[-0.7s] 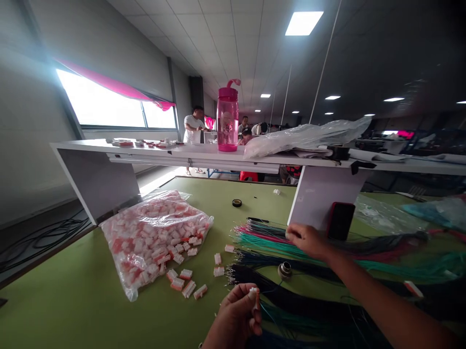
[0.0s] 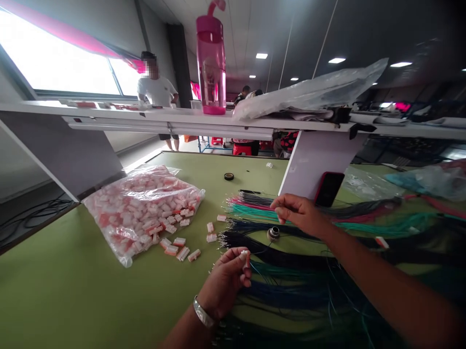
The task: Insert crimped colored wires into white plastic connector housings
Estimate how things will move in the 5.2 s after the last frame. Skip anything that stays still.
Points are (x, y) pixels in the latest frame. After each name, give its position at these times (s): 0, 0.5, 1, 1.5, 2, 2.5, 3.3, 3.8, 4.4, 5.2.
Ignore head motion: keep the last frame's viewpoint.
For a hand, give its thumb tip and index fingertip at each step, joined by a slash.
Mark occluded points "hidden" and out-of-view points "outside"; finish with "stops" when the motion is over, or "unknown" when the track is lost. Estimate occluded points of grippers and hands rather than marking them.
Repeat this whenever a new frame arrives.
white and orange connector housing: (245, 258) (252, 265) (255, 267) (256, 268) (256, 269) (259, 272) (260, 275) (258, 275) (248, 261) (246, 259)
teal crimped wire: (271, 208) (267, 245) (265, 264) (263, 264) (265, 266) (266, 268) (266, 271) (265, 272) (282, 263) (280, 260)
blue crimped wire: hidden (262, 287) (264, 289) (266, 289) (268, 289) (271, 293) (272, 296) (272, 295) (265, 283) (260, 277)
left hand: (249, 253)/(248, 253) (255, 261)/(256, 257) (258, 264)/(257, 261) (259, 264)/(258, 263) (261, 264)/(258, 266) (263, 268)/(261, 269) (265, 270)/(263, 274) (263, 269)/(262, 273) (251, 256)/(252, 259) (249, 252)/(250, 255)
right hand: (276, 210)/(273, 209) (267, 251)/(264, 247) (267, 262)/(270, 269) (267, 264)/(270, 273) (269, 264)/(273, 274) (268, 266)/(272, 278) (266, 266)/(270, 280) (266, 268)/(270, 281) (271, 230)/(272, 234) (270, 208)/(270, 203)

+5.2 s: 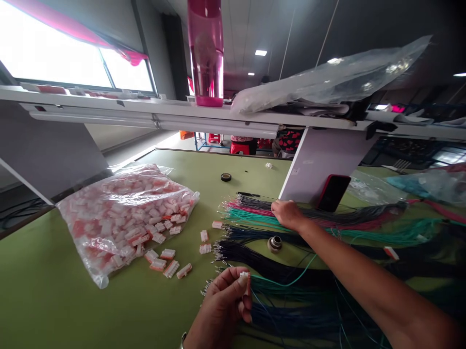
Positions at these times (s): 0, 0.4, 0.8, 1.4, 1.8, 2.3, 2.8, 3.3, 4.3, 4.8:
white and orange connector housing: (245, 281) (245, 282) (248, 284) (254, 289) (256, 292) (258, 294) (260, 298) (261, 299) (261, 301) (252, 288)
teal crimped wire: (287, 284) (291, 286) (291, 290) (277, 290) (274, 291) (270, 290) (268, 294) hidden hidden (292, 295)
pink crimped wire: hidden (277, 207) (276, 226) (272, 287) (267, 282) (267, 285) (268, 292) (269, 295) (269, 297) (287, 276)
blue crimped wire: (262, 306) (264, 307) (265, 309) (270, 319) (270, 320) (271, 321) (273, 325) (276, 329) (276, 332) (272, 316)
left hand: (249, 273)/(250, 274) (250, 275)/(251, 276) (251, 279)/(253, 277) (257, 285)/(258, 282) (261, 289)/(261, 285) (262, 289)/(262, 287) (264, 291)/(265, 292) (267, 294)/(266, 295) (267, 295)/(265, 299) (258, 281)/(256, 281)
right hand: (270, 213)/(270, 207) (277, 208)/(281, 214) (283, 228)/(279, 228) (278, 281)/(280, 289) (273, 277)/(277, 288) (275, 287)/(279, 296) (278, 292)/(278, 303) (277, 295)/(281, 305) (275, 298)/(281, 308) (277, 210)/(278, 209)

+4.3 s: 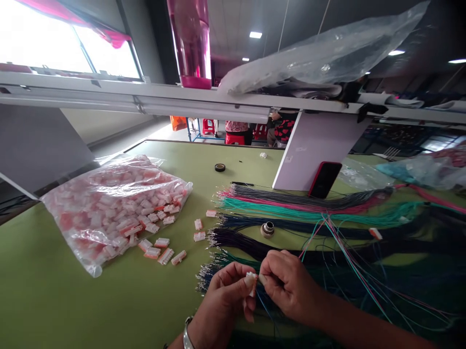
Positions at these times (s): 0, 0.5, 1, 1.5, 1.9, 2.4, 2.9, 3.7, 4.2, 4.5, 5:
white and orange connector housing: (251, 281) (243, 270) (247, 270) (250, 271) (251, 272) (247, 271) (248, 272) (260, 278) (262, 277) (264, 278) (265, 281)
teal crimped wire: hidden (281, 274) (284, 274) (284, 276) (282, 277) (284, 277) (283, 280) (291, 293) (275, 289) (275, 293) hidden
pink crimped wire: (259, 277) (276, 258) (281, 258) (283, 258) (277, 263) (273, 263) (272, 266) (275, 272) (272, 278) (271, 279) hidden
gray crimped wire: hidden hidden (275, 189) (276, 192) (267, 227) (264, 232) (273, 255) (266, 265) (272, 275) (271, 277) (272, 280)
blue crimped wire: (265, 307) (261, 294) (262, 295) (263, 297) (264, 299) (263, 296) (263, 297) (273, 307) (275, 305) (277, 307) (285, 310)
left hand: (257, 276)/(255, 280) (248, 264)/(247, 264) (250, 265)/(249, 266) (252, 267)/(250, 265) (254, 267)/(251, 264) (249, 265)/(250, 262) (252, 267)/(252, 262) (263, 271)/(265, 263) (265, 274)/(266, 269) (265, 275)/(267, 270) (272, 279)/(268, 278)
right hand: (264, 278)/(270, 287) (269, 198)/(271, 197) (275, 191)/(277, 185) (279, 196)/(277, 197) (273, 230)/(272, 232) (267, 230)/(263, 228) (270, 233)/(271, 237) (270, 262)/(273, 268) (283, 277)/(286, 285) (281, 280)/(284, 288) (278, 281)/(283, 293)

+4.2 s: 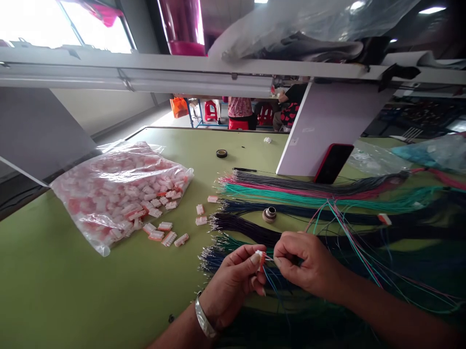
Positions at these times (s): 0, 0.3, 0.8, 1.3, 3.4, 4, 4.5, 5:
white and orange connector housing: (260, 259) (261, 261) (263, 264) (264, 265) hidden outside outside outside
teal crimped wire: (274, 270) (273, 274) hidden hidden hidden (412, 301) hidden hidden
pink crimped wire: (271, 260) (270, 261) hidden hidden hidden (406, 283) hidden hidden
blue crimped wire: (273, 285) (275, 287) (283, 290) (286, 293) hidden hidden hidden hidden
left hand: (264, 256)/(265, 252) (264, 257)/(266, 253) (270, 261)/(266, 260) (272, 262)/(267, 262) (265, 278)/(273, 252) (264, 275)/(268, 252) (257, 292)/(260, 256) (206, 320)/(205, 282)
right hand: (282, 259)/(284, 267) (280, 262)/(283, 269) (277, 263)/(281, 274) (276, 263)/(280, 275) unknown

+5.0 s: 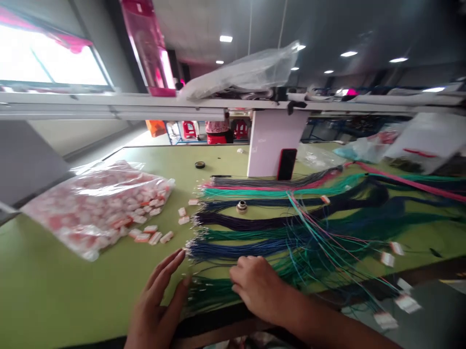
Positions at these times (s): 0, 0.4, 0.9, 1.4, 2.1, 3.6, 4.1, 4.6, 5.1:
white and orange connector housing: (167, 238) (167, 238) (167, 238) (176, 254) (196, 287) (199, 294) (200, 296) stops
dark green crimped wire: hidden (235, 278) (224, 284) (192, 306) (204, 292) (205, 304) (203, 307) (203, 310) (204, 312)
left hand: (188, 281)/(186, 255) (160, 290)/(159, 267) (149, 274)/(148, 252) (169, 239)/(170, 244) (191, 285)/(198, 274) (197, 292)/(197, 292) (196, 293)/(199, 296) (196, 293)/(199, 298) (197, 295)/(199, 302)
right hand: (236, 289)/(238, 289) (240, 275)/(242, 285) (228, 285)/(228, 287) (199, 304)/(199, 316) (208, 291)/(212, 302) (213, 301)/(215, 314) (209, 304)/(210, 321) (210, 307)/(211, 324) (211, 312)/(210, 326)

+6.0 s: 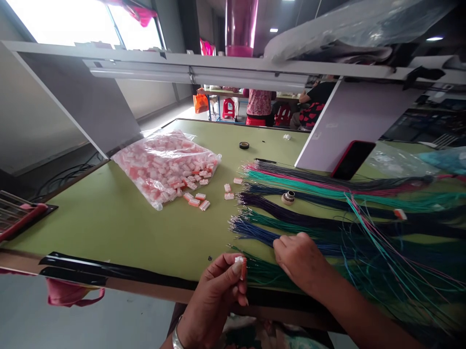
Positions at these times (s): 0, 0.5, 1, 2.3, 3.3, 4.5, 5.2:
white and orange connector housing: (240, 266) (241, 266) (250, 270) (255, 271) (249, 248) (256, 251) (263, 256)
dark green crimped wire: (257, 284) (258, 284) (264, 289) (266, 293) (267, 269) (271, 275) (279, 283)
blue crimped wire: (275, 243) (276, 247) (260, 279) (264, 278) (268, 262) (271, 265) (275, 270)
dark crimped wire: hidden hidden hidden hidden (268, 236) (270, 255) (273, 264)
left hand: (242, 261)/(244, 261) (242, 262)/(244, 262) (249, 266)/(254, 260) (258, 269)/(257, 270) (253, 247)/(253, 247) (258, 249)/(260, 246) (268, 256)/(265, 254)
right hand: (283, 247)/(282, 257) (281, 247)/(278, 251) (270, 277)/(265, 283) (267, 275)/(272, 293) (272, 238)/(271, 242) (280, 253)/(280, 263) (281, 267)/(285, 276)

